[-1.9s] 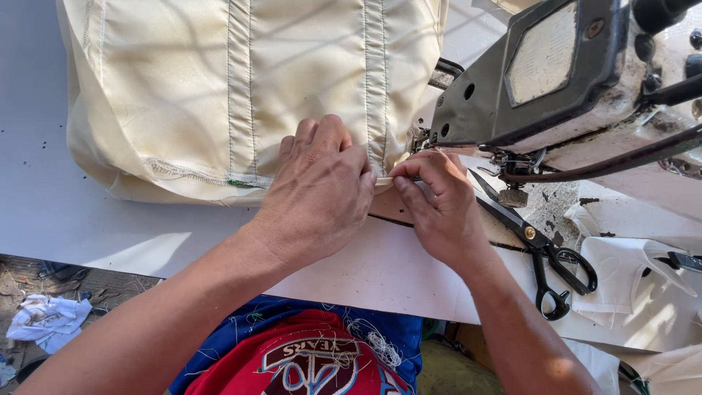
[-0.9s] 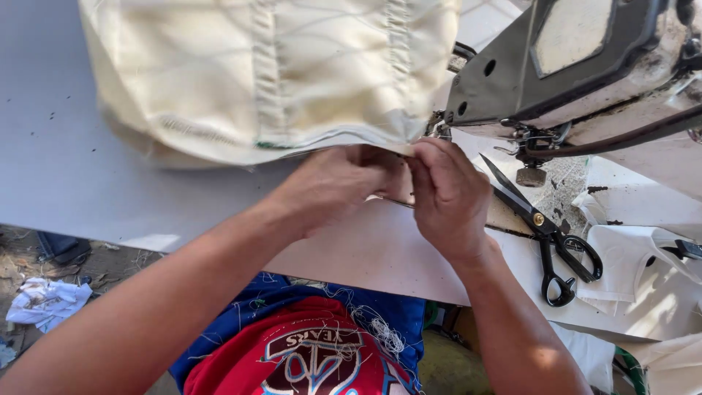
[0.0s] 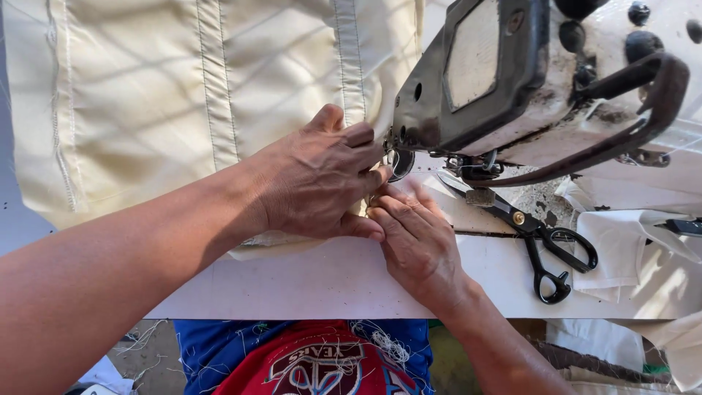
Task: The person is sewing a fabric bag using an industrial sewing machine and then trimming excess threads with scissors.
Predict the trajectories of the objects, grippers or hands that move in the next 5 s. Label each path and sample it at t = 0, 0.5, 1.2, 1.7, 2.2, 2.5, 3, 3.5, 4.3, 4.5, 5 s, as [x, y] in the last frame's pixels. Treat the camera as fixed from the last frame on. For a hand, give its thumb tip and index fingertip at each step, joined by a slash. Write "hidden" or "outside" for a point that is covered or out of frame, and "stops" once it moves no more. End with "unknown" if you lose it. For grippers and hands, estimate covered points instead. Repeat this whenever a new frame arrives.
cream fabric bag with green handles: [214, 104] [215, 116] [221, 133] [213, 129] [217, 126] [214, 132] [208, 128] [204, 130] [211, 131] [207, 128] [203, 117]
left hand: [384, 245]/[366, 180] [390, 239]/[368, 185] [391, 232]/[361, 188] [388, 234]/[365, 185] [393, 224]/[365, 187] [406, 228]/[374, 181] [395, 232]/[361, 190] [394, 225]/[377, 192] [386, 203]/[366, 171] [385, 204]/[365, 173] [374, 204]/[371, 178]
right hand: [373, 222]/[367, 214] [378, 217]/[373, 213] [373, 216]/[369, 209] [373, 213]/[369, 209] [379, 207]/[372, 208] [395, 209]/[382, 209] [382, 208]/[379, 209] [387, 212]/[378, 212] [385, 187]/[380, 190] [388, 190]/[382, 191] [390, 190]/[378, 186]

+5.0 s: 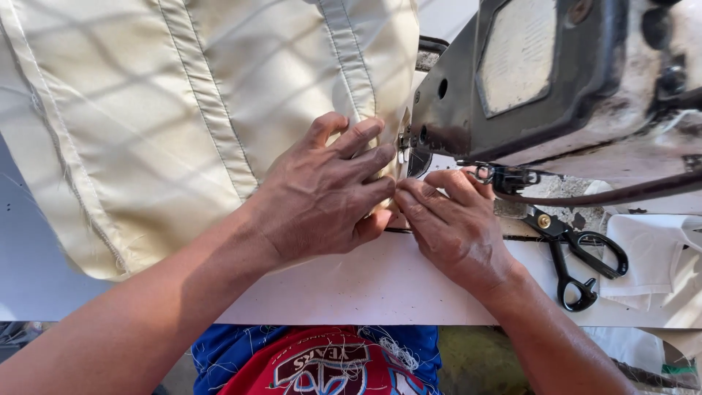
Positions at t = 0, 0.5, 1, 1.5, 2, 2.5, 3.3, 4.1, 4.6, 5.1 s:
cream fabric bag with green handles: [208, 115] [208, 108] [211, 109] [199, 98] [193, 101] [184, 107] [183, 97] [184, 121] [141, 101] [166, 149]
left hand: [390, 208]/[387, 179] [384, 191]/[385, 167] [389, 192]/[385, 160] [392, 187]/[383, 167] [398, 190]/[387, 176] [398, 189]/[390, 175] [397, 185]/[389, 170] [247, 289]/[225, 290] [250, 312]/[248, 315] [259, 312]/[248, 318]
right hand: [407, 193]/[395, 187] [398, 184]/[391, 177] [400, 188]/[396, 167] [404, 187]/[401, 165] [407, 189]/[404, 167] [410, 193]/[403, 168] [410, 190]/[402, 162] [319, 323]/[311, 300] [277, 343]/[269, 310] [337, 265]/[331, 261]

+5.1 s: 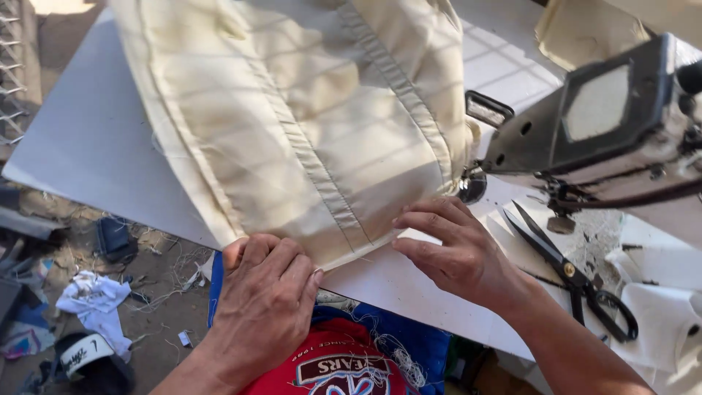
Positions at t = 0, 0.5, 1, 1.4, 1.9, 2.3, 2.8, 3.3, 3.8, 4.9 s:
cream fabric bag with green handles: [302, 126] [311, 121] [312, 119] [313, 104] [314, 96] [327, 96] [338, 80] [352, 69] [344, 64] [347, 78]
black tailor's scissors: [570, 271] [570, 271] [570, 271] [570, 271] [570, 271] [563, 275] [569, 271] [536, 262] [475, 209] [478, 202]
left hand: [321, 275]/[307, 279] [353, 264]/[359, 240] [364, 261]/[350, 234] [351, 241]/[347, 218] [376, 232]/[364, 219] [371, 211]/[359, 207] [380, 188]/[380, 183] [379, 190]/[388, 181] [377, 192]/[387, 186] [371, 201]/[381, 197]
right hand: [402, 248]/[398, 244] [379, 231]/[378, 226] [377, 260]/[373, 232] [372, 234]/[376, 217] [391, 212]/[392, 219] [594, 326]/[591, 294] [593, 346]/[604, 296] [529, 296]/[562, 287] [477, 255]/[519, 219] [511, 233]/[534, 238]

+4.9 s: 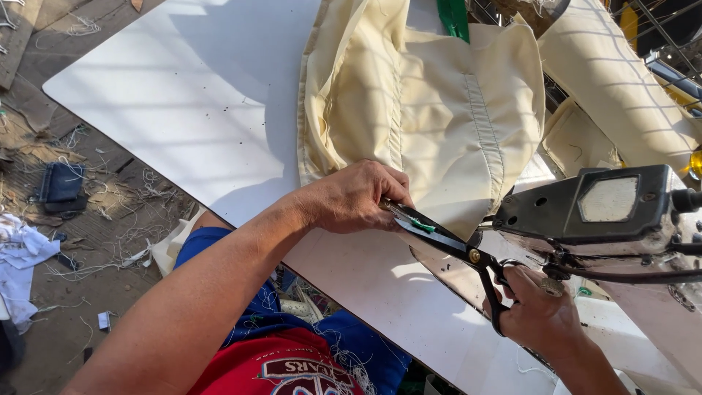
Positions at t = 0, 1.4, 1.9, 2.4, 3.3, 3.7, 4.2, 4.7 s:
cream fabric bag with green handles: [419, 121] [417, 128] [350, 130] [369, 125] [388, 141] [383, 140] [383, 152] [385, 150]
black tailor's scissors: [474, 256] [491, 334] [537, 345] [549, 330] stops
left hand: [406, 230]/[415, 229] [404, 252]/[408, 236] [380, 263]/[361, 258] [392, 247]/[380, 251] [375, 266]/[363, 268] [352, 265]/[374, 257] [356, 267]/[363, 272] [368, 271]/[364, 270]
right hand: [495, 290]/[515, 299] [492, 350]/[518, 362] [529, 393]/[546, 380] [430, 279]/[434, 261] [408, 261]/[402, 256] [414, 254]/[402, 258] [402, 266]/[398, 261] [397, 264]/[398, 260]

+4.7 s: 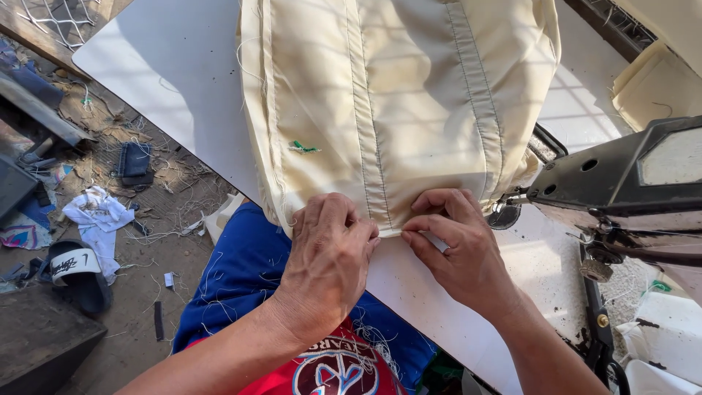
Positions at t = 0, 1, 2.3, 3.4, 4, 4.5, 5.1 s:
cream fabric bag with green handles: [393, 104] [389, 104] [312, 139] [353, 144] [364, 152] [359, 158] [367, 146]
left hand: [373, 238]/[367, 237] [364, 231]/[350, 230] [456, 251]/[458, 245] [461, 259]/[448, 249] [472, 271]/[473, 257] [474, 283]/[493, 244] [466, 274]/[484, 240]
right hand: [405, 232]/[407, 228] [399, 224]/[410, 231] [424, 304]/[420, 296] [456, 327]/[443, 312] [455, 324]/[441, 314] [455, 329]/[441, 316] [454, 326]/[441, 307]

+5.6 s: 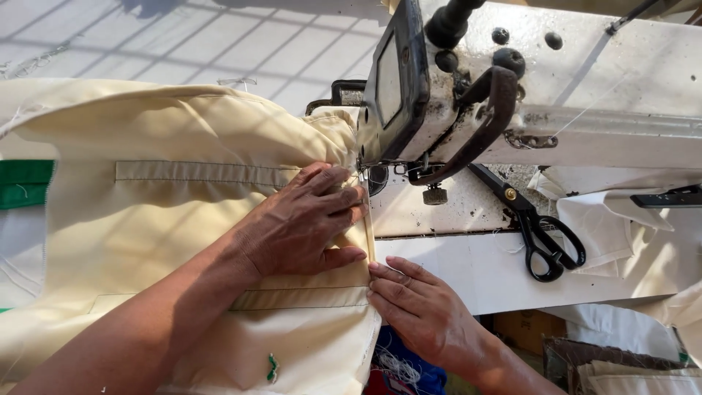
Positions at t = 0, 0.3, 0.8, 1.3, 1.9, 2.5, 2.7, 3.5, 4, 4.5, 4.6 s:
cream fabric bag with green handles: [186, 230] [196, 231] [187, 231] [191, 233] [196, 213] [198, 196] [200, 196] [198, 174] [193, 177] stops
left hand: [366, 251]/[353, 214] [370, 250]/[362, 202] [352, 253]/[375, 233] [350, 250]/[367, 237] [348, 232]/[362, 221] [352, 223]/[355, 224] [349, 223]/[353, 224] [349, 210]/[355, 200] [346, 209]/[351, 199] [349, 191]/[360, 148] [349, 191]/[360, 145]
right hand: [384, 305]/[364, 295] [386, 301]/[367, 288] [379, 293]/[364, 285] [384, 296]/[367, 279] [380, 271]/[366, 258] [380, 253]/[366, 246] [383, 256]/[365, 243] [379, 223]/[360, 215] [371, 209]/[356, 206] [374, 215]/[357, 208] [370, 218]/[357, 210]

